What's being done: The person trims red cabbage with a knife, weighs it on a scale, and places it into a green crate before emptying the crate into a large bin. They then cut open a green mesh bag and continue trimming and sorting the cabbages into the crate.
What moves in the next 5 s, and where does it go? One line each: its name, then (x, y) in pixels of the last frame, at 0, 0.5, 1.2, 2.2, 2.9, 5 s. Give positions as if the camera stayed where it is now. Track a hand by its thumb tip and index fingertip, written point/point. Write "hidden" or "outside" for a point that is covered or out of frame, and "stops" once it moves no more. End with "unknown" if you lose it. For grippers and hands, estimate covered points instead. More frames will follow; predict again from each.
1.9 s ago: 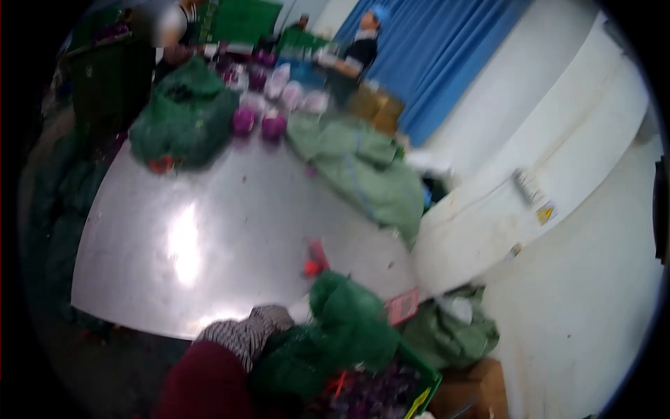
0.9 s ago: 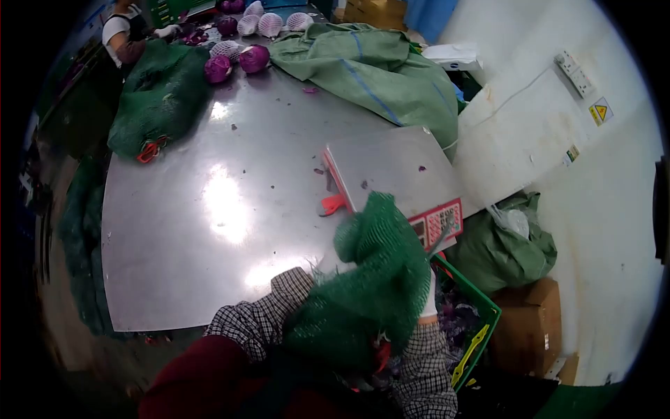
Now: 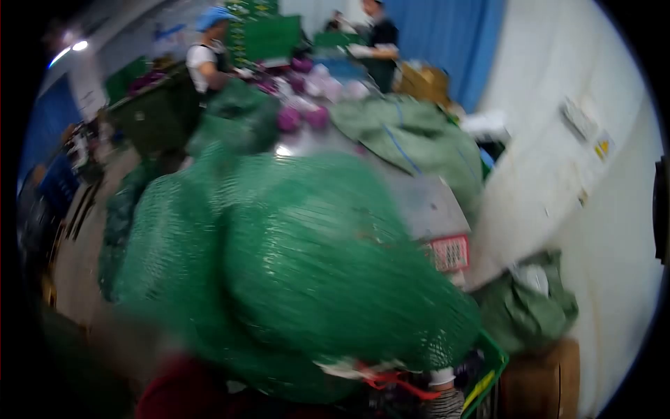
empty green mesh bag: (293, 267) (114, 375) (178, 402) outside hidden hidden
wooden-handled knife: (385, 279) (331, 257) hidden (334, 261) stops
green plastic crate with yellow handles: (456, 348) (456, 348) (456, 348) (456, 348) (409, 372) hidden
left hand: (365, 334)/(375, 323) (209, 342)/(207, 328) (193, 418)/(186, 400) outside (320, 352)/(313, 336) unknown
right hand: (423, 338)/(424, 324) (342, 286)/(352, 267) outside/(211, 409) outside outside unknown

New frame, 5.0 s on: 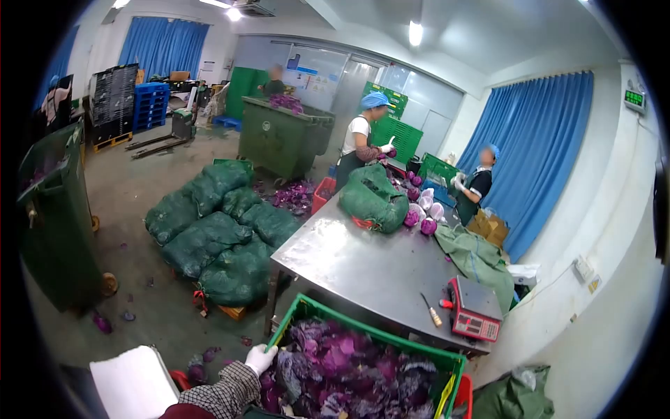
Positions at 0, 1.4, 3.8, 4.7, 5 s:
green plastic crate with yellow handles: hidden (345, 253) (111, 148) (46, 112) hidden
pile of red cabbage leaves: hidden (343, 268) (142, 144) (49, 108) hidden

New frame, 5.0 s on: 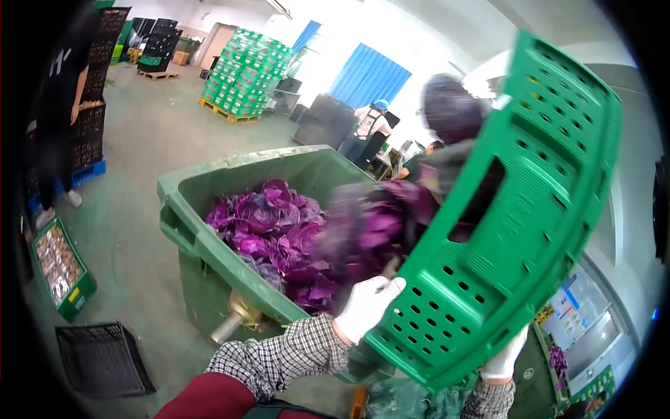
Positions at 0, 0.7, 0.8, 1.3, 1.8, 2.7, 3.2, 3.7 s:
green plastic crate with yellow handles: (502, 220) (352, 196) (354, 202) (466, 203) (519, 189) hidden hidden hidden
pile of red cabbage leaves: (382, 225) (268, 220) (268, 220) hidden hidden hidden hidden hidden
left hand: (400, 281)/(396, 295) (313, 250)/(334, 251) (308, 247)/(333, 245) (337, 211)/(363, 206) (332, 209)/(351, 191) unknown
right hand: (521, 315)/(509, 302) (396, 232)/(415, 191) (384, 230)/(404, 182) (380, 217)/(416, 158) (462, 241)/(482, 152) unknown

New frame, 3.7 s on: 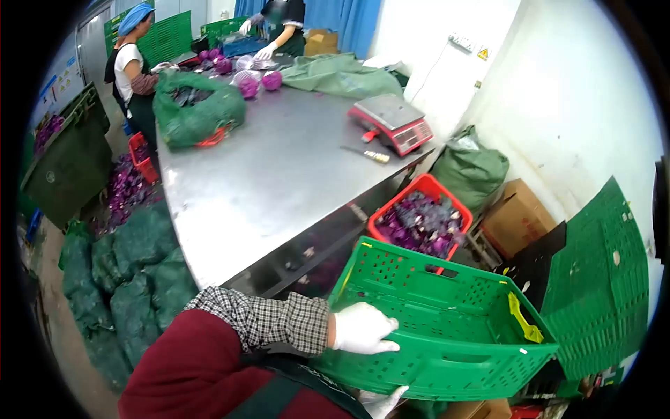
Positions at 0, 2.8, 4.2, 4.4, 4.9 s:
green plastic crate with yellow handles: (440, 325) (452, 183) (389, 199) stops
left hand: (397, 348)/(383, 331) (408, 215)/(384, 203) (309, 354)/(301, 354) (260, 396)/(264, 403) (232, 366)/(237, 370)
right hand: (403, 386)/(387, 372) (479, 237)/(476, 238) (374, 286)/(372, 292) (346, 310)/(346, 308) (210, 336)/(212, 337)

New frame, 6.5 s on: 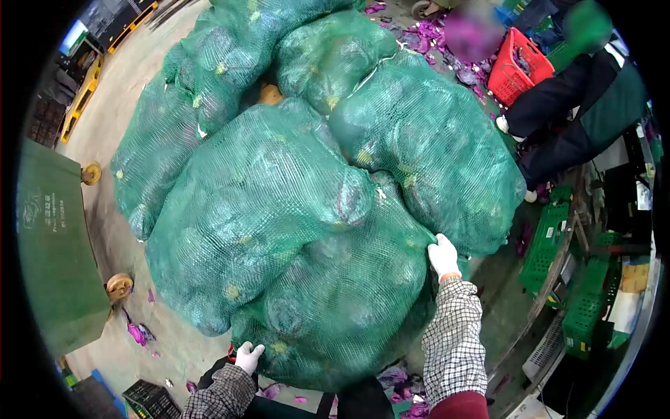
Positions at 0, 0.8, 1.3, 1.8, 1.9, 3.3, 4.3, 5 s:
green mesh bag of red cabbages: (335, 304) outside hidden hidden hidden hidden hidden hidden

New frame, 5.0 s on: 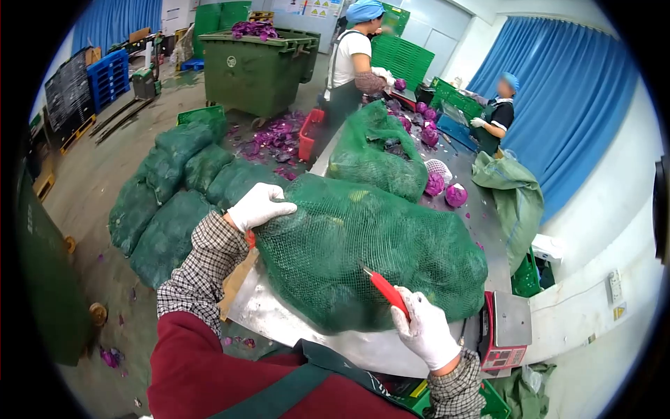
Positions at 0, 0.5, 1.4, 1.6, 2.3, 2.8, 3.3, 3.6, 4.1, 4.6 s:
green mesh bag of red cabbages: (366, 257) (339, 232) (341, 216) (351, 218) (373, 242) (401, 252) (416, 239) (419, 239) (423, 241) (406, 258)
red utility knife: (387, 290) (321, 244) (387, 223) (555, 249) (483, 242) (495, 257) (487, 244) (478, 238) (536, 234) (493, 239)
left hand: (294, 208)/(280, 211) (288, 199)/(276, 202) (285, 186)/(273, 189) (288, 181)/(276, 182) (285, 185)/(273, 184) (419, 237)/(430, 224) (455, 179)/(454, 176) (461, 171)/(460, 169) (459, 185)/(457, 178) (470, 228)/(471, 226)
right hand: (395, 311)/(399, 288) (341, 260)/(344, 243) (403, 234)/(408, 230) (556, 259)/(557, 256) (488, 247)/(489, 245) (502, 265)/(504, 253) (497, 251)/(501, 247) (488, 242)/(488, 231) (540, 241)/(541, 235) (498, 242)/(503, 237)

